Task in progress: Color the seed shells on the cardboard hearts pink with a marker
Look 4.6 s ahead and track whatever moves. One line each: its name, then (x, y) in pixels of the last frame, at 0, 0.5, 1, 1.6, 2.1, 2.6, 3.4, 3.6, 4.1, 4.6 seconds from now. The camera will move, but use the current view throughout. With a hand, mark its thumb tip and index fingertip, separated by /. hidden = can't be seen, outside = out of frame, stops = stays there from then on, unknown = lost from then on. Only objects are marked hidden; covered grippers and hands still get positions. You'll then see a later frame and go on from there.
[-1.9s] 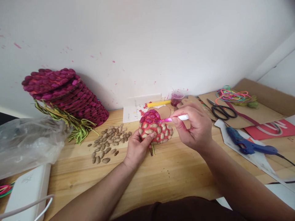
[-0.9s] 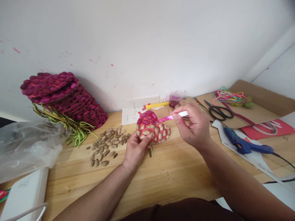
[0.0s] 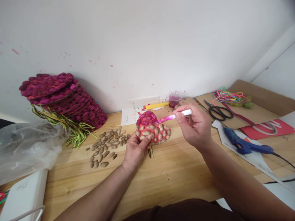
white marker with pink tip: (175, 116) (175, 118) (171, 119) (168, 122) (168, 123) (171, 117) (181, 92) (177, 93) (181, 90) (188, 92)
right hand: (176, 114)/(174, 115) (175, 116)/(174, 116) (171, 119)/(170, 120) (167, 122)/(167, 123) (166, 124)/(166, 125) (172, 116)/(171, 116) (177, 89)/(179, 92) (175, 92)/(177, 95) (178, 89)/(179, 92) (190, 85)/(187, 89)

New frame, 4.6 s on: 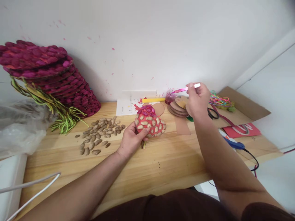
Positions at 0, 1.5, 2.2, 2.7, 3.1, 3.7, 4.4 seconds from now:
white marker with pink tip: (186, 89) (168, 116) (167, 116) (166, 118) (166, 118) (165, 119) (170, 115)
right hand: (189, 82)/(185, 87) (167, 115)/(166, 117) (168, 115)/(166, 116) (165, 118)/(164, 120) (165, 118)/(164, 120) (164, 120)/(162, 120) (170, 114)/(170, 115)

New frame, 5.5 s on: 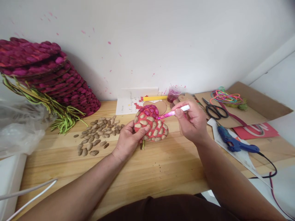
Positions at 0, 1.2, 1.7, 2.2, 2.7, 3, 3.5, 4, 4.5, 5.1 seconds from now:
white marker with pink tip: (174, 112) (172, 115) (176, 113) (172, 114) (174, 114) (174, 114) (170, 115) (166, 117) (165, 117) (166, 120)
right hand: (177, 109)/(174, 111) (171, 114)/(170, 116) (176, 110)/(173, 112) (173, 113)/(171, 115) (174, 111)/(172, 113) (174, 112)/(173, 114) (171, 113)/(169, 115) (167, 118)/(164, 117) (167, 117)/(164, 116) (165, 121)/(162, 121)

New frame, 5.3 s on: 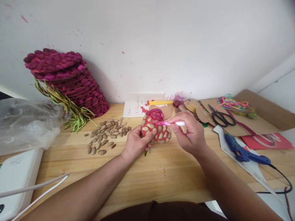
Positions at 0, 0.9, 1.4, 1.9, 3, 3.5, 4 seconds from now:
red cardboard heart covered with seed shells: (156, 126) (157, 126) (157, 123) (178, 148) (163, 131) (160, 128) (161, 130)
white marker with pink tip: (171, 123) (174, 120) (185, 114) (198, 105) (184, 93) (188, 91) (184, 93)
left hand: (158, 130)/(150, 134) (160, 132)/(150, 135) (159, 132)/(152, 133) (175, 160)/(170, 154) (165, 140)/(158, 139) (161, 135)/(155, 136) (163, 135)/(156, 136)
right hand: (172, 124)/(170, 124) (176, 118)/(174, 118) (190, 109)/(186, 111) (209, 99)/(201, 103) (182, 92)/(182, 95) (189, 87)/(188, 91) (182, 92)/(183, 95)

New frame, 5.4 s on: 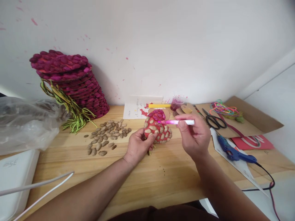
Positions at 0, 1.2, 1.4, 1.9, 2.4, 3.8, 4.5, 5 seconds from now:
white marker with pink tip: (176, 122) (172, 128) (173, 127) (172, 127) (176, 126) (176, 125) (171, 129) (170, 128)
right hand: (180, 121)/(177, 119) (172, 128)/(169, 127) (172, 128)/(170, 125) (172, 129)/(170, 127) (176, 127)/(174, 125) (176, 127)/(173, 125) (169, 131)/(167, 130) (169, 130)/(168, 128)

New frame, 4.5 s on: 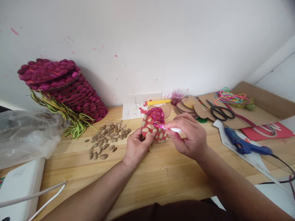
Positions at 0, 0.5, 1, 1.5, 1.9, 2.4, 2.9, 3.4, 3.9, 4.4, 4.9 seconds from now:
white marker with pink tip: (169, 128) (168, 126) (170, 128) (167, 129) (168, 128) (166, 129) (165, 130) (165, 131) (165, 131) (164, 132) (171, 123)
right hand: (167, 129)/(164, 129) (168, 128)/(166, 127) (167, 128)/(167, 129) (164, 131)/(162, 130) (165, 129)/(163, 129) (164, 131)/(161, 130) (163, 132)/(161, 131) (163, 133)/(159, 132) (163, 133)/(158, 132) (162, 133)/(159, 133) (172, 122)/(170, 122)

